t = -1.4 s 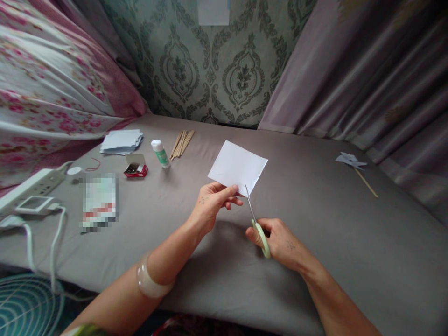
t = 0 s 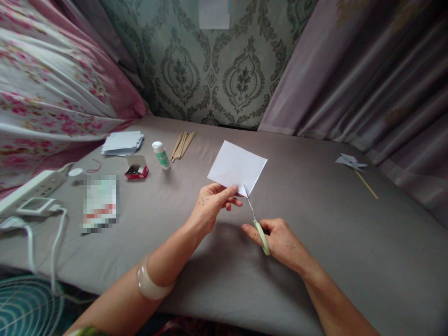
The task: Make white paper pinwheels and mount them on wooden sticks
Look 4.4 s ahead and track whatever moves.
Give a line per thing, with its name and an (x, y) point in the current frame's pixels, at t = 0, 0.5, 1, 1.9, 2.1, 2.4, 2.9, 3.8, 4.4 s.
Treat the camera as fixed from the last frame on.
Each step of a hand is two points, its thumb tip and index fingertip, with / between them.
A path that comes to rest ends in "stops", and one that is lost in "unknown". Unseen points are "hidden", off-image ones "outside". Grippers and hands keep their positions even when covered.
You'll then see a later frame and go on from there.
white paper square: (237, 168) (243, 172) (247, 174) (254, 177) (246, 181) (253, 189) (257, 190) (253, 185) (252, 201)
green-handled scissors: (255, 220) (255, 218) (255, 217) (275, 211) (266, 216) (265, 215) (260, 219) (287, 200) (291, 204)
right hand: (243, 227)/(263, 243) (241, 226)/(262, 242) (243, 223)/(263, 241) (257, 216)/(268, 230) (253, 220)/(266, 234) (251, 224)/(265, 236) (248, 228)/(262, 241) (263, 208)/(266, 216) (275, 214)/(278, 219)

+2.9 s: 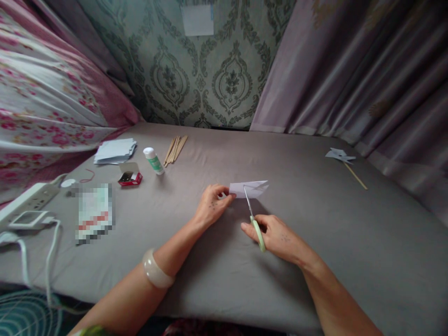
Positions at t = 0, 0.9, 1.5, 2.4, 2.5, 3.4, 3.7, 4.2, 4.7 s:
white paper square: (249, 189) (243, 184) (243, 200) (252, 195) (252, 193) (225, 175) stops
green-handled scissors: (253, 217) (276, 197) (280, 200) (302, 191) (303, 190) (247, 223) (245, 221) stops
left hand: (235, 196)/(234, 195) (244, 198)/(237, 197) (239, 197)/(238, 194) (245, 210)/(244, 206) (244, 209)/(243, 205) (229, 186)/(221, 187) stops
right hand: (241, 226)/(256, 238) (253, 206)/(257, 213) (265, 211)/(270, 215) (278, 196)/(280, 201) (279, 195)/(280, 200) (234, 234)/(252, 242) (233, 233)/(251, 242) (233, 232)/(253, 241) (232, 230)/(252, 241)

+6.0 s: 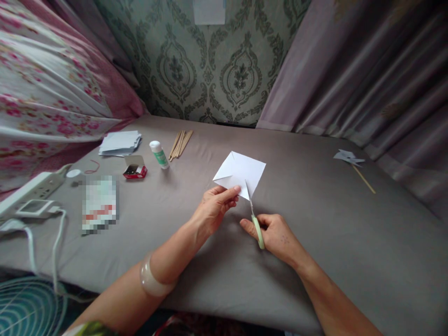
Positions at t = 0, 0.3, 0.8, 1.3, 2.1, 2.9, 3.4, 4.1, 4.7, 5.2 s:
white paper square: (240, 175) (240, 175) (240, 173) (231, 170) (249, 197) (257, 181) (245, 171) (239, 167) stops
green-handled scissors: (253, 215) (254, 215) (254, 214) (254, 215) (294, 195) (296, 199) (277, 198) (251, 219) stops
left hand: (244, 188)/(232, 194) (245, 189)/(233, 194) (244, 189)/(234, 192) (232, 182)/(225, 181) (236, 200)/(239, 195) (254, 201)/(251, 201) (244, 190)/(240, 194) (238, 185)/(234, 187) stops
right hand: (239, 222)/(258, 237) (240, 220)/(258, 237) (242, 219)/(259, 236) (244, 225)/(250, 233) (271, 202)/(272, 206) (272, 198)/(271, 204) (260, 202)/(265, 216) (238, 231)/(255, 240) stops

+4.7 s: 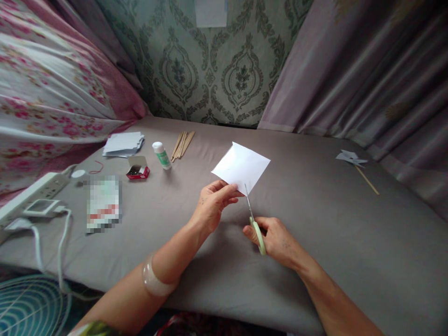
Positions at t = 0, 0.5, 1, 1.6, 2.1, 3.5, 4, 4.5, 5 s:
white paper square: (241, 168) (241, 168) (239, 166) (240, 166) (244, 170) (240, 181) (240, 191) stops
green-handled scissors: (253, 219) (252, 218) (252, 218) (251, 218) (255, 216) (265, 221) (298, 202) (311, 204) (312, 208)
left hand: (240, 185)/(236, 188) (240, 185)/(236, 188) (239, 184)/(235, 187) (239, 184)/(235, 189) (245, 188)/(241, 193) (238, 193)/(235, 197) (224, 185)/(222, 190) (171, 171)/(165, 166) (170, 161)/(158, 154)
right hand: (239, 230)/(258, 241) (239, 230)/(258, 241) (238, 226)/(257, 240) (239, 224)/(257, 239) (240, 223)/(257, 237) (253, 225)/(272, 239) (288, 207)/(301, 217) (300, 208)/(312, 223) (303, 209)/(319, 223)

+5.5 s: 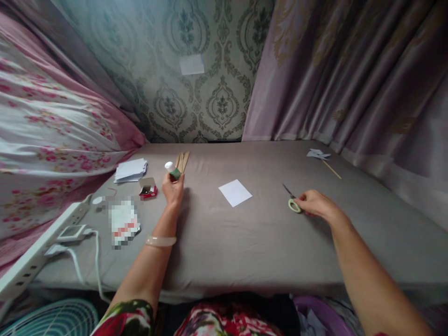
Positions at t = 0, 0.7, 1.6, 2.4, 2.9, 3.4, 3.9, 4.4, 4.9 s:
green and white glue stick: (173, 172) (230, 174) (240, 180) stops
left hand: (184, 174)/(180, 175) (235, 180)/(227, 177) (231, 200)/(232, 203) stops
right hand: (291, 200)/(297, 206) (240, 181)/(241, 178) (240, 177)/(239, 174) (236, 179)/(231, 171) (235, 179)/(233, 173) (236, 179)/(238, 176) (238, 181)/(231, 175) (233, 178)/(237, 176) (234, 180)/(239, 179)

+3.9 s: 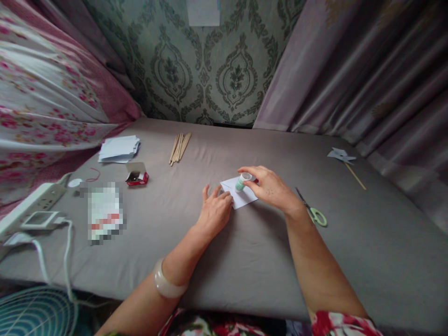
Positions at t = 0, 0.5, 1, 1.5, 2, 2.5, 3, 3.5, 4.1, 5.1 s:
green and white glue stick: (242, 182) (243, 180) (245, 183) (245, 182) (263, 169) (319, 146) (283, 175) (280, 179) stops
left hand: (231, 203)/(234, 205) (232, 203)/(234, 205) (231, 203)/(233, 205) (231, 203)/(233, 205) (230, 203)/(233, 204) (229, 199)/(233, 199) (227, 196)/(229, 198) (223, 198)/(226, 200) (231, 205)/(237, 198) (231, 202)/(236, 203)
right hand: (245, 181)/(237, 172) (239, 177)/(244, 174) (240, 180)/(246, 178) (252, 179)/(242, 176) (269, 167)/(272, 164) (307, 152)/(298, 151) (271, 182)/(275, 182) (270, 187)/(274, 180) (239, 210)/(238, 196) (241, 204)/(240, 206)

